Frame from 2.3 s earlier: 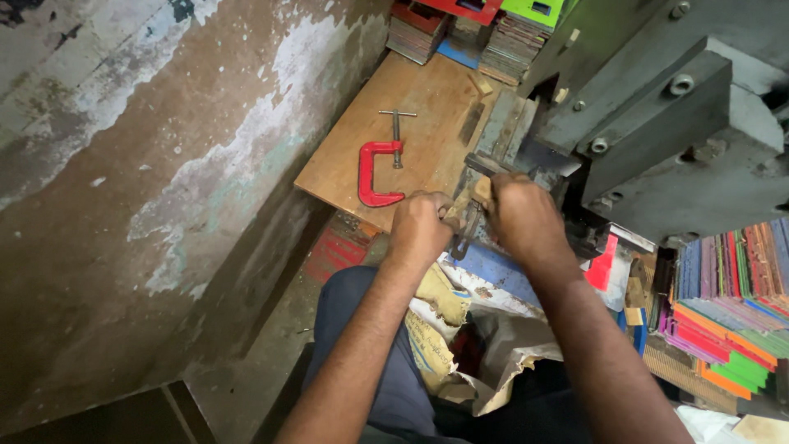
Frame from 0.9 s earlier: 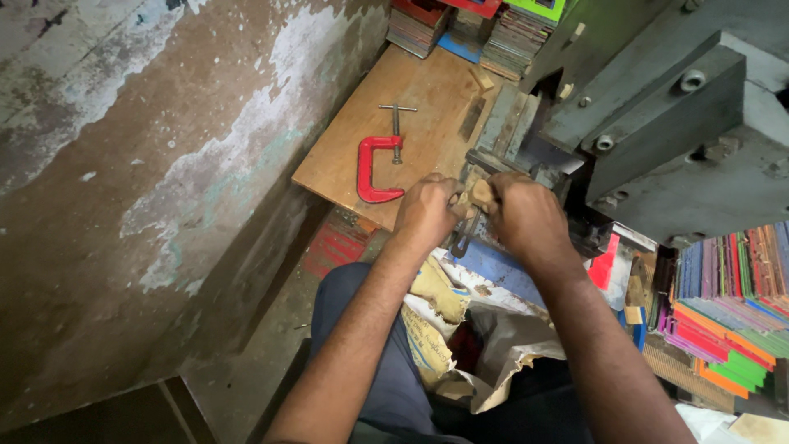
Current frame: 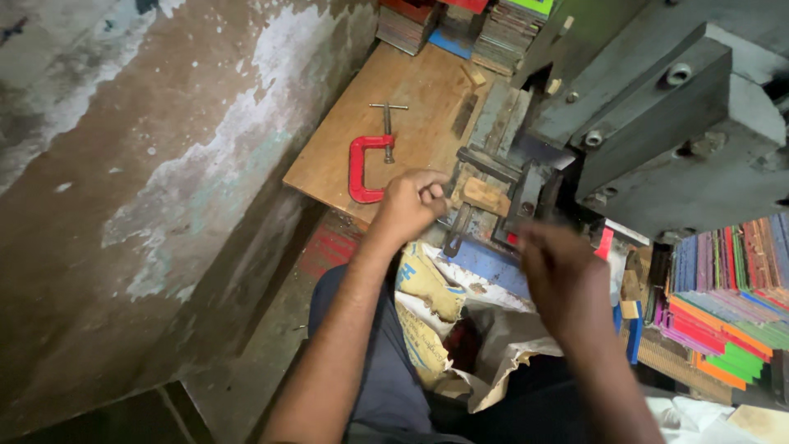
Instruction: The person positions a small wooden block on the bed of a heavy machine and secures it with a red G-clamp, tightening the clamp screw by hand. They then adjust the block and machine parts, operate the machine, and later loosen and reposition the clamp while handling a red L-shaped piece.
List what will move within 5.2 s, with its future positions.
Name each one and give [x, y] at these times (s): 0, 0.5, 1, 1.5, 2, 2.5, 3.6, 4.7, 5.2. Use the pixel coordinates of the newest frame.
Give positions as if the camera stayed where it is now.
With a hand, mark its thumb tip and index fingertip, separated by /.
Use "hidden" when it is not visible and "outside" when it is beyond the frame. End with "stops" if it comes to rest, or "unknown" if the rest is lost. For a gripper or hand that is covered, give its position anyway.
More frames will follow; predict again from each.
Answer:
red G-clamp: [357, 165] [357, 165] [357, 165] [357, 165] [357, 165] [357, 165] [352, 131] [441, 159] [452, 163]
left hand: [444, 203]/[445, 180] [453, 198]/[455, 177] [461, 202]/[463, 169] [465, 204]/[469, 173] [467, 206]/[469, 172] [456, 195]/[448, 161] [351, 146]/[353, 134] [433, 172]/[437, 157] [445, 177]/[451, 163]
right hand: [523, 251]/[521, 233] [485, 343]/[482, 328] [487, 352]/[481, 336] [484, 351]/[482, 333] [483, 350]/[480, 333] [482, 351]/[480, 332] [503, 234]/[509, 225] [493, 109]/[484, 78] [513, 121]/[486, 84]

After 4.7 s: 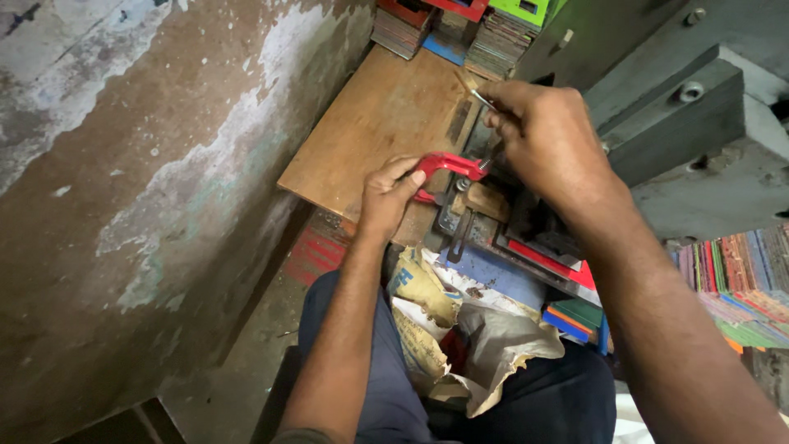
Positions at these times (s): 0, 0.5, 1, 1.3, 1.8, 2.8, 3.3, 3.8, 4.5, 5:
red G-clamp: [436, 164] [447, 168] [453, 171] [445, 168] [448, 167] [442, 166] [447, 166] stops
left hand: [423, 175]/[428, 161] [435, 181]/[441, 167] stops
right hand: [490, 116]/[482, 85] [509, 128]/[484, 91] [542, 144]/[515, 112] [541, 135]/[526, 118] [508, 146]/[511, 105] [529, 140]/[513, 120] [500, 154]/[481, 99] [539, 133]/[518, 111] [509, 157]/[484, 118] [514, 143]/[501, 121]

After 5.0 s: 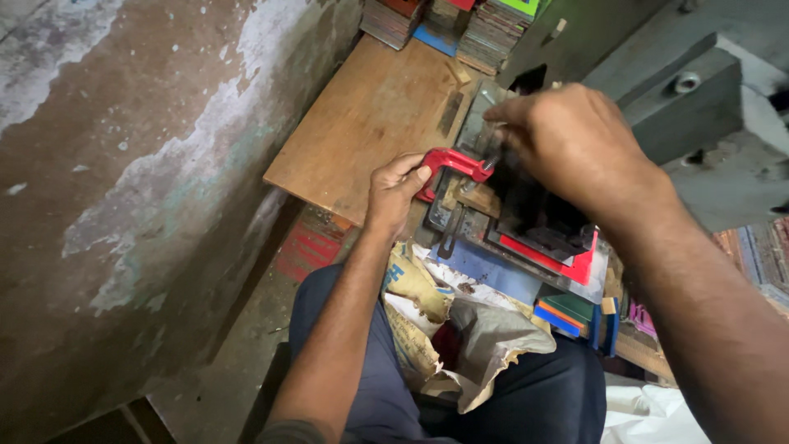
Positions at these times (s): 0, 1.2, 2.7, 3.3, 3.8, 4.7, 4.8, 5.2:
small wooden block: [480, 197] [480, 197] [480, 197] [480, 197] [480, 197] [459, 191] stops
left hand: [427, 171]/[431, 158] [428, 171]/[433, 160] [429, 168]/[434, 157] [434, 165]/[440, 154] [431, 165]/[436, 152] [437, 191]/[451, 168] stops
right hand: [506, 136]/[493, 113] [486, 145]/[482, 133] [515, 143]/[524, 133] [523, 149]/[517, 113] [509, 142]/[495, 97] [553, 289]/[553, 280] [543, 286]/[546, 276] [514, 203]/[509, 166]

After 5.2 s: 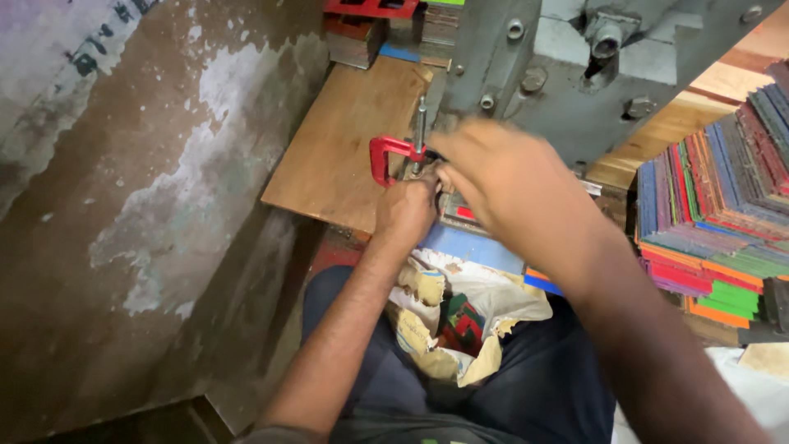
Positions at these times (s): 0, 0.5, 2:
red G-clamp: [386, 147] [386, 147] [408, 147]
left hand: [431, 188]/[439, 167] [399, 166]/[397, 164] [402, 140]/[414, 122]
right hand: [455, 181]/[445, 150] [560, 237]/[565, 244] [558, 236]/[559, 226]

